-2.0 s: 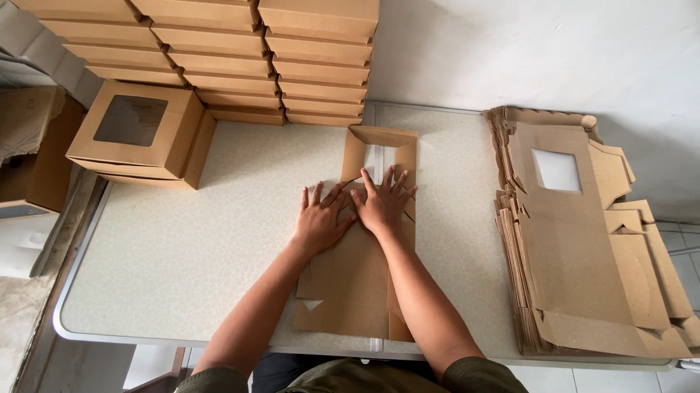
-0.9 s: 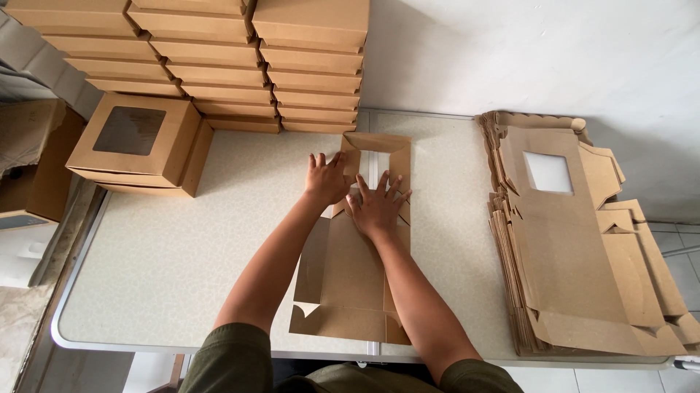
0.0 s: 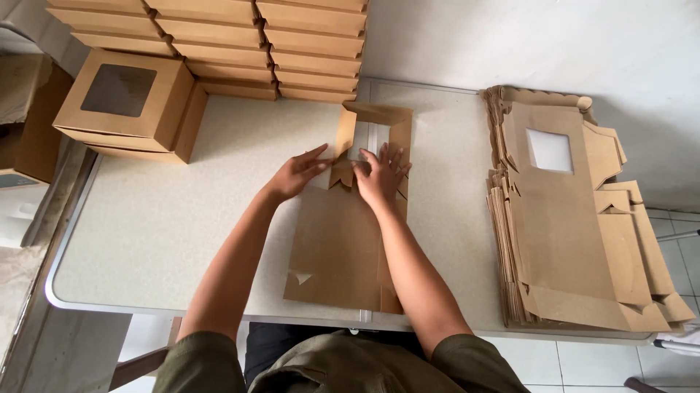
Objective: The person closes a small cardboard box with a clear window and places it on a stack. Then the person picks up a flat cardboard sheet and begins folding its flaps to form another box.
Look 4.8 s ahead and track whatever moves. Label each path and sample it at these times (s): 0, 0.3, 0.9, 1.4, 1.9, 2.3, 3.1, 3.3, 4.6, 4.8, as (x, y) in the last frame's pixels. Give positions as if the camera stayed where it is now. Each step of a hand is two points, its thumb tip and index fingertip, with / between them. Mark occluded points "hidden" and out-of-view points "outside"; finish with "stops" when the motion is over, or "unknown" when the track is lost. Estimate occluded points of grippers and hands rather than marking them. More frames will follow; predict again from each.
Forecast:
flat cardboard box blank with window: (357, 207) (357, 209) (375, 208) (385, 203) (392, 201) stops
left hand: (328, 166)/(330, 147) (319, 179)/(325, 160) (325, 208)/(325, 204) (348, 208)/(347, 178) (363, 216)/(363, 183) (367, 221)/(362, 183) (354, 251)/(358, 198) (353, 279)/(357, 201) (361, 251)/(358, 198) (363, 248)/(359, 197)
right hand: (353, 164)/(360, 151) (406, 146)/(407, 133) (367, 233)/(366, 220) (346, 190)/(361, 167) (360, 193)/(366, 172) (378, 187)/(396, 162) (356, 202)/(367, 181) stops

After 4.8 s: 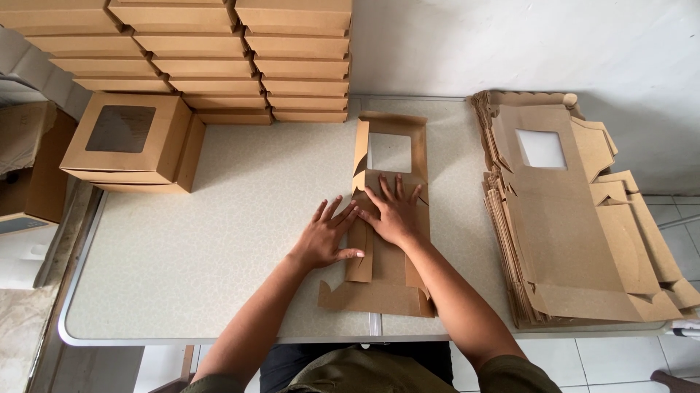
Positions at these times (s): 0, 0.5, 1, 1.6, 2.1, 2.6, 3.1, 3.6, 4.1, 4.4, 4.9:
left hand: (366, 258)/(358, 208) (364, 258)/(359, 208) (365, 253)/(358, 214) (358, 290)/(356, 246) (358, 295)/(354, 258) (365, 280)/(358, 245) (367, 265)/(361, 231) (364, 309)/(351, 275) (360, 309)/(353, 279) (358, 308)/(353, 279) (354, 302)/(354, 278)

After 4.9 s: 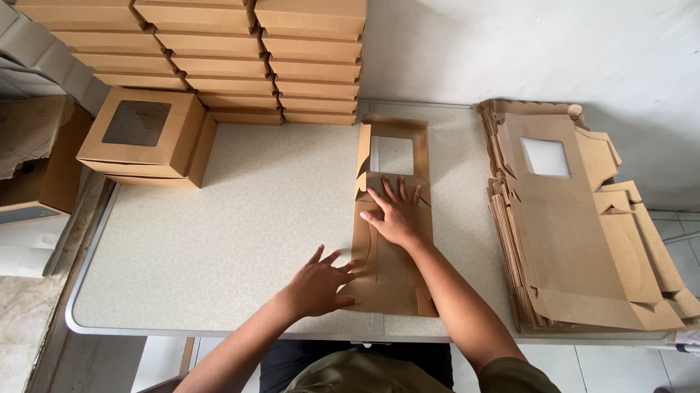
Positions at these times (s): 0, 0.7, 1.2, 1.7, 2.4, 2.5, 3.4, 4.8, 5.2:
left hand: (358, 301)/(358, 277) (373, 269)/(368, 233) (354, 296)/(359, 252) (344, 295)/(357, 259) (355, 245)/(366, 223) (347, 245)/(361, 219) (367, 280)/(365, 246) (363, 311)/(361, 240) (364, 279)/(356, 212)

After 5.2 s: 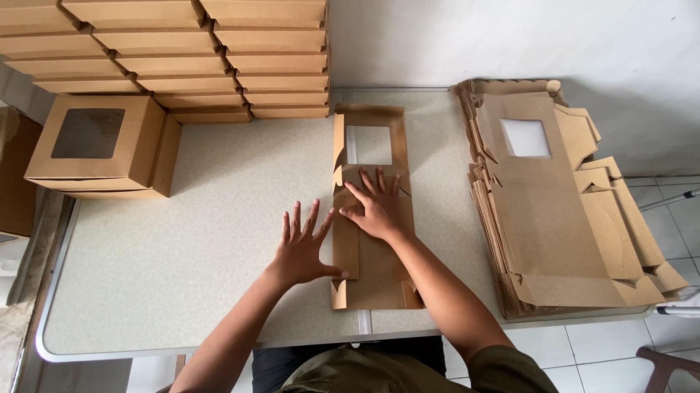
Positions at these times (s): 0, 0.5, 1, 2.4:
left hand: (348, 279)/(334, 210) (357, 285)/(347, 216) (351, 274)/(339, 215) (337, 299)/(336, 269)
right hand: (340, 213)/(345, 184) (358, 197)/(357, 189) (416, 238)/(412, 229) (406, 304)/(402, 286)

